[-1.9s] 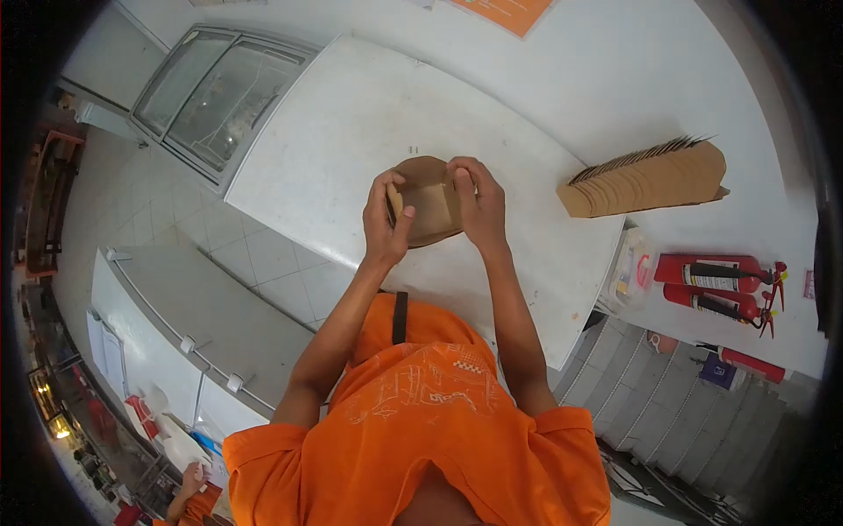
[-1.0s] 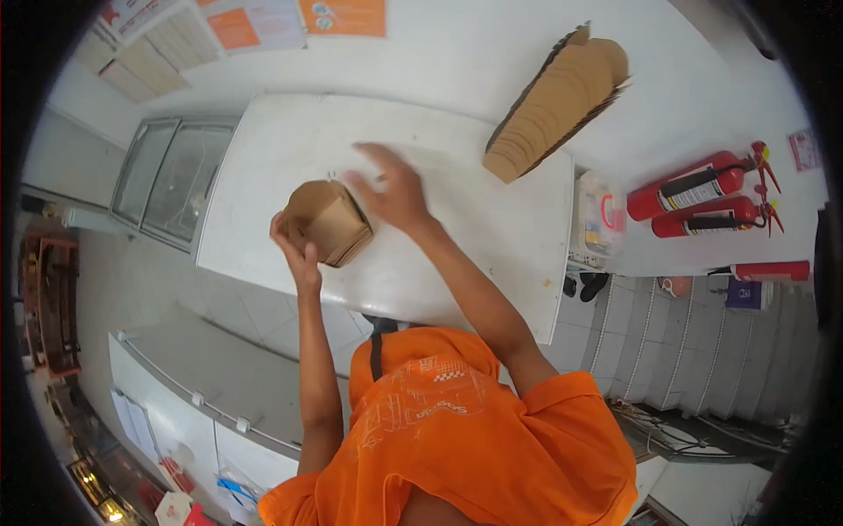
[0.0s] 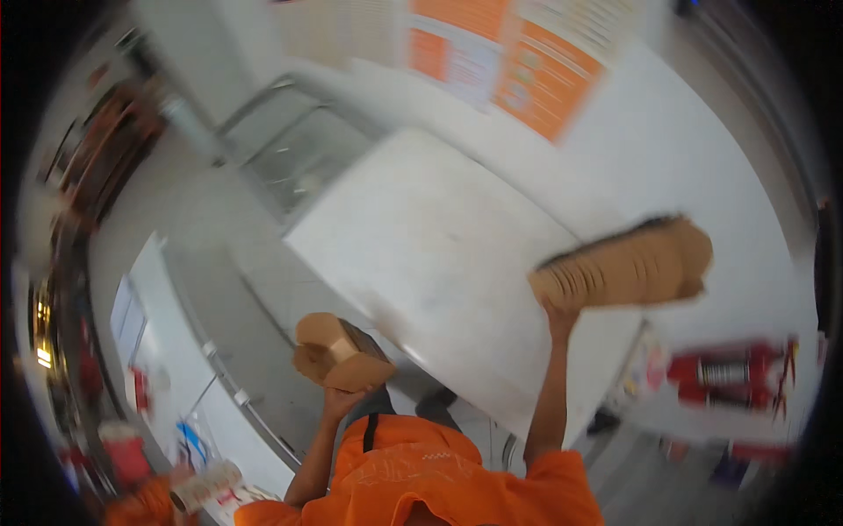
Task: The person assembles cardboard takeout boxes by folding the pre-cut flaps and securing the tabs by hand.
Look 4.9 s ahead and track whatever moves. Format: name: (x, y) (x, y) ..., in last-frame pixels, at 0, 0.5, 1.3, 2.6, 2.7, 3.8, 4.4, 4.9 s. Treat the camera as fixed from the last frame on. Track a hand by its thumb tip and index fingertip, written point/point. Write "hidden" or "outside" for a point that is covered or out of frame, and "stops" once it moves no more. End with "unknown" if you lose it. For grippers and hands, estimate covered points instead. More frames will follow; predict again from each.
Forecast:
short stack of folded brown boxes: (340, 352) (204, 283) (150, 212) (123, 146) (123, 145) (169, 70) stops
tall stack of folded brown boxes: (622, 267) (372, 169) (201, 110) (173, 75) (174, 75) (177, 83) hidden hidden
left hand: (371, 391)/(359, 366) (243, 300)/(230, 289) (172, 215)/(164, 219) (134, 146)/(130, 153) (133, 146)/(129, 152) (166, 82)/(170, 73) (161, 73)/(164, 66) (165, 68)/(166, 64)
right hand: (544, 298)/(568, 282) (326, 252)/(341, 219) (187, 158)/(192, 148) (165, 101)/(172, 88) (165, 99)/(173, 86) (174, 95)/(174, 96) (157, 73)/(158, 73) (166, 69)/(169, 66)

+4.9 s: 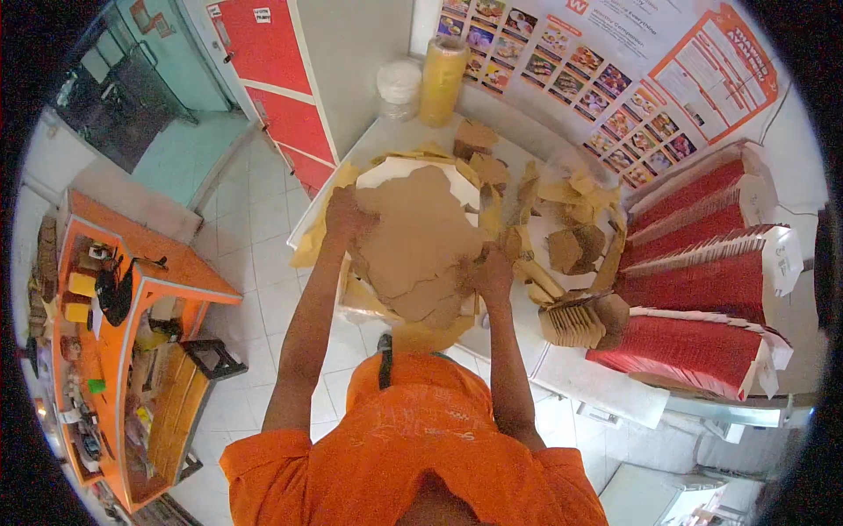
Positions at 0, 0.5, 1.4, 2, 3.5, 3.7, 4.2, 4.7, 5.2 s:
bundle of flat brown box blanks: (415, 241) (433, 239) (440, 223) (403, 204) (292, 211) (309, 217) (329, 214) (389, 221) (376, 204)
left hand: (376, 217)/(358, 187) (366, 224)/(357, 206) (350, 163)/(394, 162) (336, 154)/(365, 134) (270, 188)/(317, 198) (304, 197)/(318, 207) (341, 204)/(360, 208) (347, 214)/(361, 223) (324, 169)/(368, 173)
right hand: (467, 257)/(484, 246) (485, 257)/(481, 244) (455, 275)/(465, 271) (482, 303)/(497, 271) (296, 290)/(285, 242) (321, 283)/(317, 244) (328, 276)/(334, 254) (375, 269)/(391, 257) (409, 242)/(423, 229)

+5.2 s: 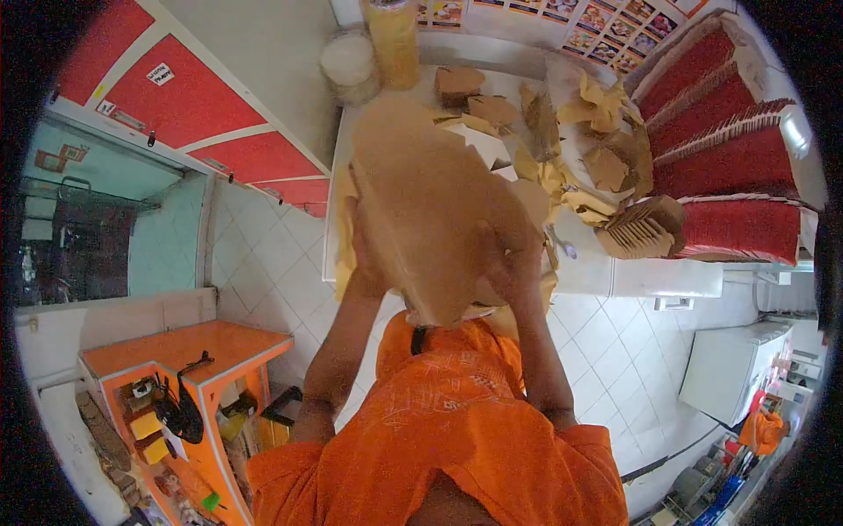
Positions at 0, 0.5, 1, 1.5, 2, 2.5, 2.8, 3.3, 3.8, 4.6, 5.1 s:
bundle of flat brown box blanks: (432, 210) (402, 197) (388, 245) (459, 248) (465, 226) (507, 196) (474, 184) (461, 254) (454, 327) (461, 250) (459, 242)
left hand: (344, 196)/(395, 175) (357, 221)/(439, 181) (372, 175)/(392, 201) (422, 183)/(417, 177) (442, 198)/(437, 181) (453, 208)/(450, 201) (422, 233)/(425, 217) (383, 262)/(387, 251) (329, 324)/(419, 293) (371, 235)/(391, 210) (407, 230)/(395, 203)
right hand: (481, 233)/(489, 212) (442, 260)/(446, 204) (436, 289)/(418, 238) (436, 282)/(426, 240) (466, 253)/(472, 216) (500, 237)/(510, 213) (530, 212)/(544, 195) (557, 227)/(550, 197) (531, 320)/(529, 306) (540, 262)/(543, 235) (526, 259)/(536, 233)

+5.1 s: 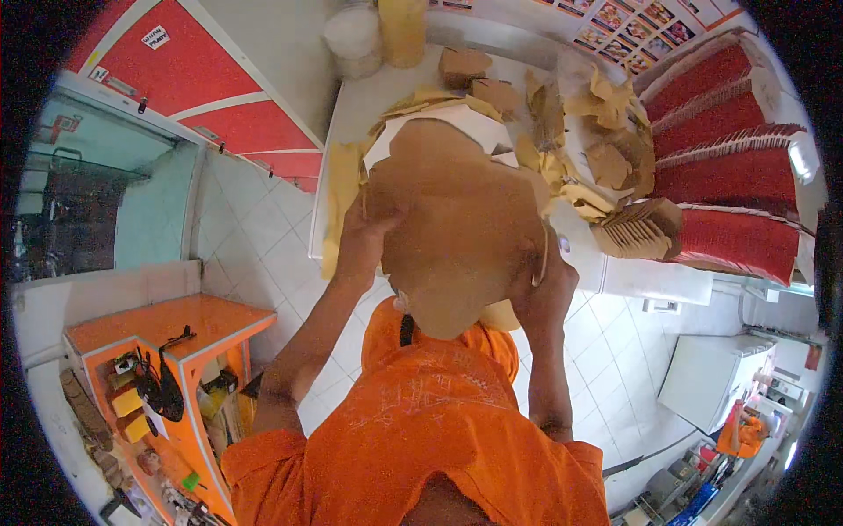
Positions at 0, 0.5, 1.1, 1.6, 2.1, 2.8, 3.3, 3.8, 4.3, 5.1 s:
bundle of flat brown box blanks: (454, 226) (455, 226) (473, 224) (443, 205) (447, 205) (488, 193) (520, 182) (455, 223) (516, 193) (495, 214)
left hand: (401, 210)/(390, 181) (414, 195)/(393, 184) (414, 195)/(426, 187) (402, 148)/(442, 156) (405, 100)/(450, 120) (405, 118)/(436, 126) (435, 164)/(449, 173) (386, 119)/(410, 133) (397, 130)/(459, 137) (427, 180)/(490, 182)
right hand: (524, 249)/(536, 223) (482, 253)/(527, 211) (506, 256)/(516, 228) (466, 283)/(454, 243) (473, 274)/(456, 233) (493, 264)/(498, 232) (524, 238)/(542, 222) (474, 276)/(483, 224) (516, 231)/(535, 208) (455, 242)/(483, 196)

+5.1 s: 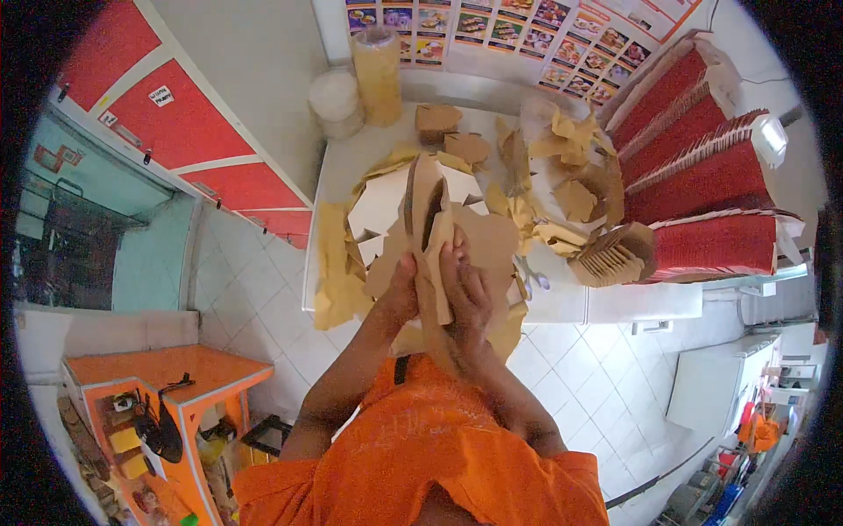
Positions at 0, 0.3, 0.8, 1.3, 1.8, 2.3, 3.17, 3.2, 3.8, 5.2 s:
bundle of flat brown box blanks: (432, 256) (402, 283) (414, 282) (440, 273) (454, 252) (434, 250) (423, 243) stops
single brown cardboard box blank: hidden hidden hidden hidden hidden hidden (439, 245) (442, 246) (483, 209) (518, 249)
left hand: (397, 234)/(453, 232) (377, 185)/(389, 232) (382, 203)/(401, 219) (419, 232)/(428, 238) (465, 278)/(454, 253) (392, 277)/(394, 259) (393, 262)/(401, 252) (391, 258)/(401, 251) (400, 290)/(360, 226) (461, 251)/(449, 253)
right hand: (428, 287)/(447, 244) (414, 318)/(412, 272) (431, 301)/(433, 266) (449, 290)/(456, 268) (458, 279)/(468, 266) (500, 253)/(504, 234) (433, 316)/(431, 298) (434, 317)/(432, 298) (510, 255)/(508, 263) (483, 260)/(495, 231)

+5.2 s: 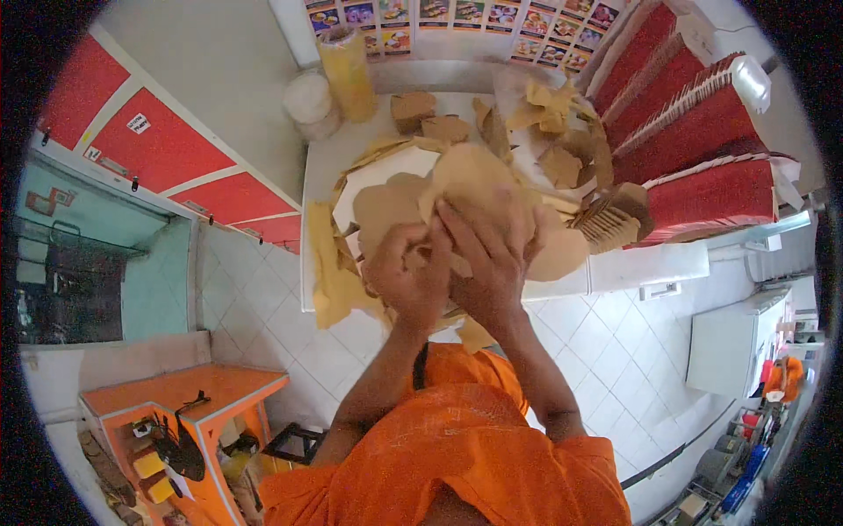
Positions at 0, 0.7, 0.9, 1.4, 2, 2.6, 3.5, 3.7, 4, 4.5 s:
single brown cardboard box blank: (494, 217) (527, 275) (537, 273) (529, 225) (536, 258) (531, 262) (545, 293) (561, 256) (555, 240) (555, 242)
left hand: (437, 227)/(425, 231) (515, 250)/(503, 231) (525, 245)/(510, 223) (508, 239)/(492, 214) (533, 251)/(519, 228) (530, 264)/(515, 236) (530, 347)/(526, 331) (535, 318)/(540, 302) (549, 290)/(553, 276) (539, 299)/(530, 267)
right hand: (459, 233)/(466, 201) (555, 239)/(561, 223) (561, 238)/(565, 220) (574, 230)/(580, 203) (563, 231)/(575, 227) (574, 249)/(578, 232) (582, 281)/(575, 261) (560, 298)/(575, 270) (563, 294)/(565, 279) (547, 296)/(555, 268)

